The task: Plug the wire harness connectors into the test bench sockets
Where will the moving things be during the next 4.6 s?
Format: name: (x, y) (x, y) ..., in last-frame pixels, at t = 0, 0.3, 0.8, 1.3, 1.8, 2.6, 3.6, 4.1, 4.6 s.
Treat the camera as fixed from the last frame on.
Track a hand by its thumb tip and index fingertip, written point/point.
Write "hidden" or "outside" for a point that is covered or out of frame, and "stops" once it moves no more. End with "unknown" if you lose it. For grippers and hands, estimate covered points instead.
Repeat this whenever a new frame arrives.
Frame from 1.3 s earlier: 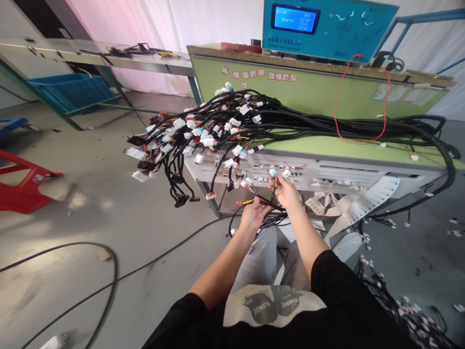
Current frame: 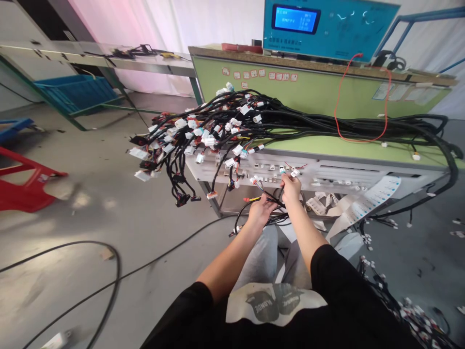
black wire harness with white connectors: (276, 204) (276, 202) (275, 200) (278, 201) (276, 200) (276, 198) (272, 196) (269, 194) (269, 193)
left hand: (265, 195)/(268, 196) (263, 193)/(266, 195) (264, 192)/(265, 194) (265, 193)/(267, 195) (266, 192)/(267, 193) (265, 191)/(267, 192) (261, 189)/(260, 191) (262, 173)/(259, 176) (266, 171)/(261, 172)
right hand: (283, 173)/(286, 176) (282, 172)/(284, 172) (281, 171)/(283, 172) (281, 174)/(280, 167) (273, 173)/(279, 174) (270, 174)/(277, 174) (275, 201)/(273, 201) stops

